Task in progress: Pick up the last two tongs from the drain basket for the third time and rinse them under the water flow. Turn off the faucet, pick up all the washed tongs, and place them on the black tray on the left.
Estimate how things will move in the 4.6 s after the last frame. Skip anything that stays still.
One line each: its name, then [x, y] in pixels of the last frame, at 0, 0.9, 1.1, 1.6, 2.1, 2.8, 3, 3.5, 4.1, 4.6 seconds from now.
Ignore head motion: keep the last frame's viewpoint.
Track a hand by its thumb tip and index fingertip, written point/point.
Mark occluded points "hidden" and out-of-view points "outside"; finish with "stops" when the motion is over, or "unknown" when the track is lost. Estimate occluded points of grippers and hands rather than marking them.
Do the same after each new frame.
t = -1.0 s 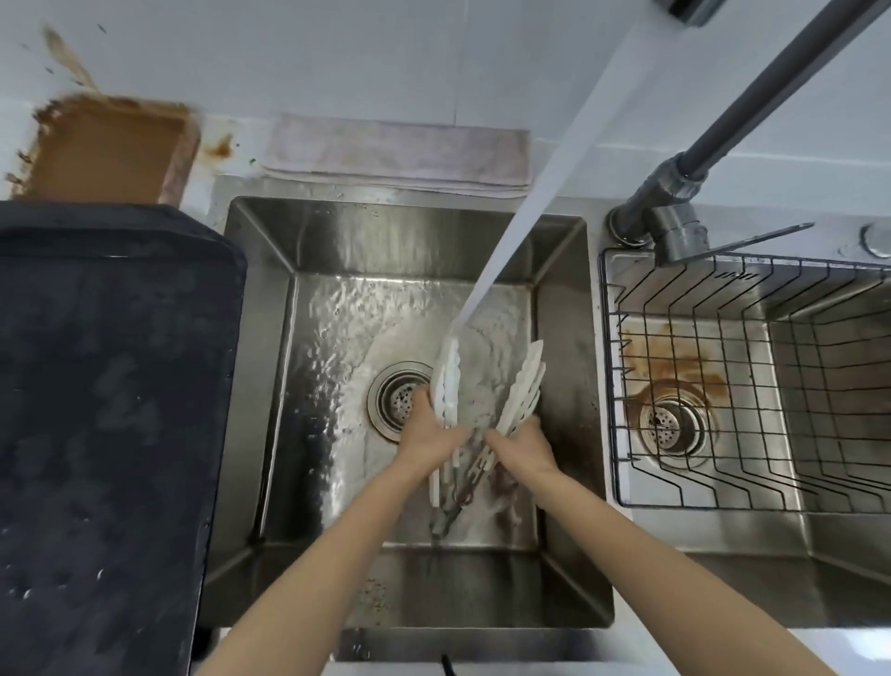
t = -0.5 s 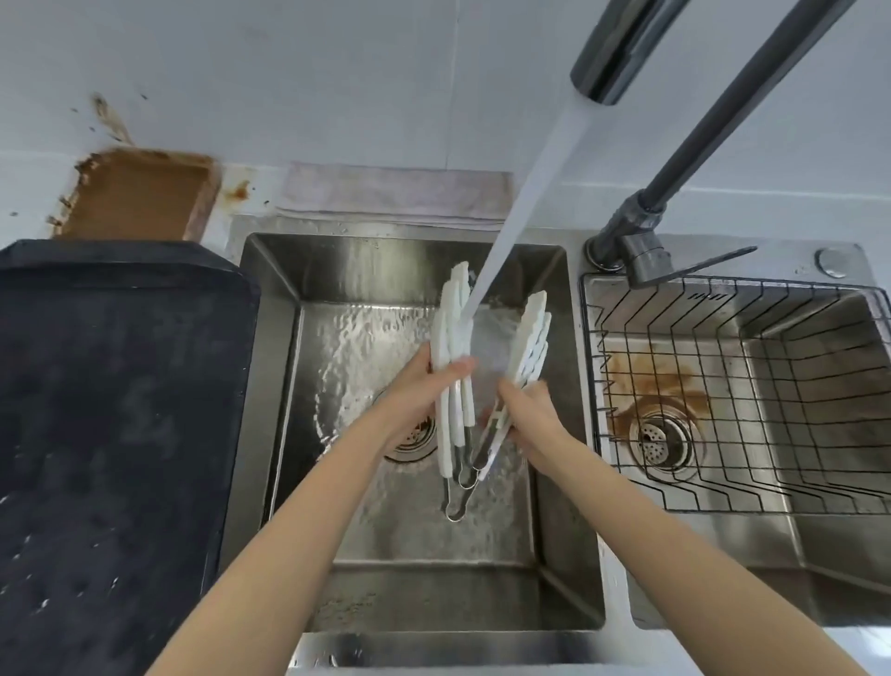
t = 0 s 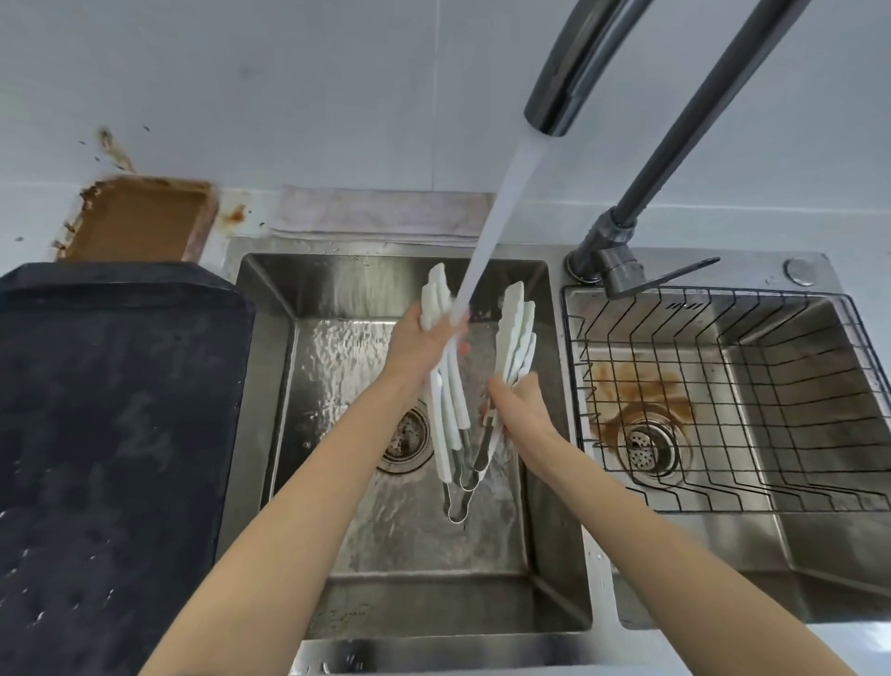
bunch of white tongs: [473, 381] [447, 390] [453, 403] [454, 395] [473, 377] [462, 385] stops
left hand: [468, 309]/[452, 302] [397, 355]/[407, 337] [407, 370]/[417, 355] [420, 353]/[423, 335] [449, 311]/[450, 329] [412, 313]/[414, 318] stops
right hand: [485, 381]/[497, 376] [450, 347]/[464, 328] [442, 345]/[460, 328] [464, 364]/[474, 352] [495, 355]/[501, 353] [676, 265]/[684, 264] [682, 257]/[679, 263] [681, 246]/[669, 257] [673, 244]/[668, 255] [533, 319]/[564, 306]

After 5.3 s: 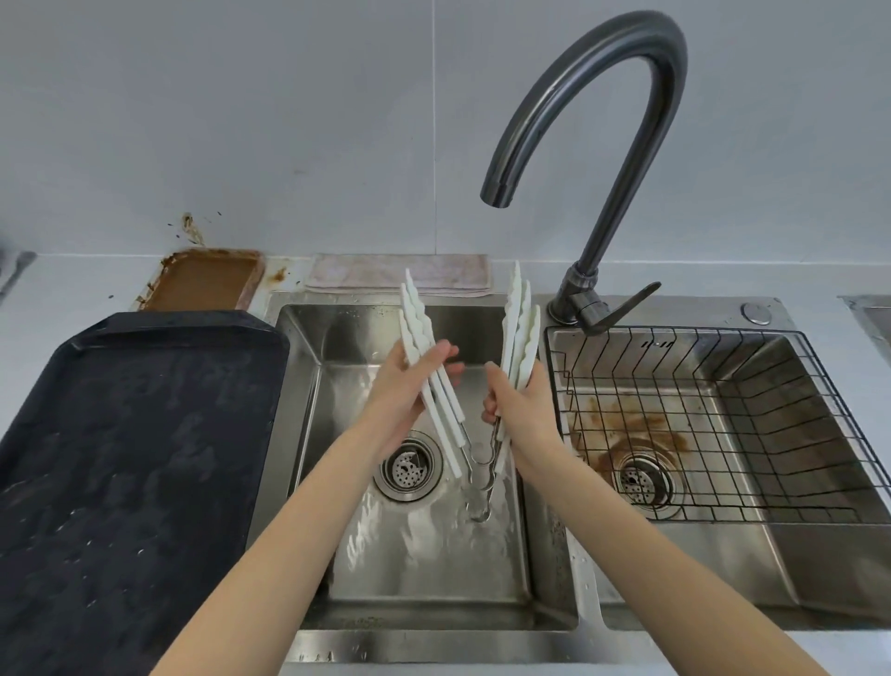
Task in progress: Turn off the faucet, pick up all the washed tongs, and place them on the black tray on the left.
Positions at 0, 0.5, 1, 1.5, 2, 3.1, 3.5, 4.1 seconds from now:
bunch of white tongs: [473, 385] [459, 429] [450, 433] [360, 419] [222, 436] [176, 443] [177, 434] [177, 435]
left hand: [445, 352]/[443, 345] [438, 409]/[431, 402] [423, 407]/[421, 400] [329, 388]/[329, 377] [191, 403]/[195, 392] [154, 405]/[119, 386] [132, 407]/[128, 389] [136, 411]/[140, 394]
right hand: [484, 372]/[492, 367] [467, 417]/[474, 416] [458, 418]/[462, 420] [374, 408]/[375, 402] [236, 426]/[235, 428] [225, 423]/[244, 404] [224, 411]/[235, 388] [226, 411]/[243, 383]

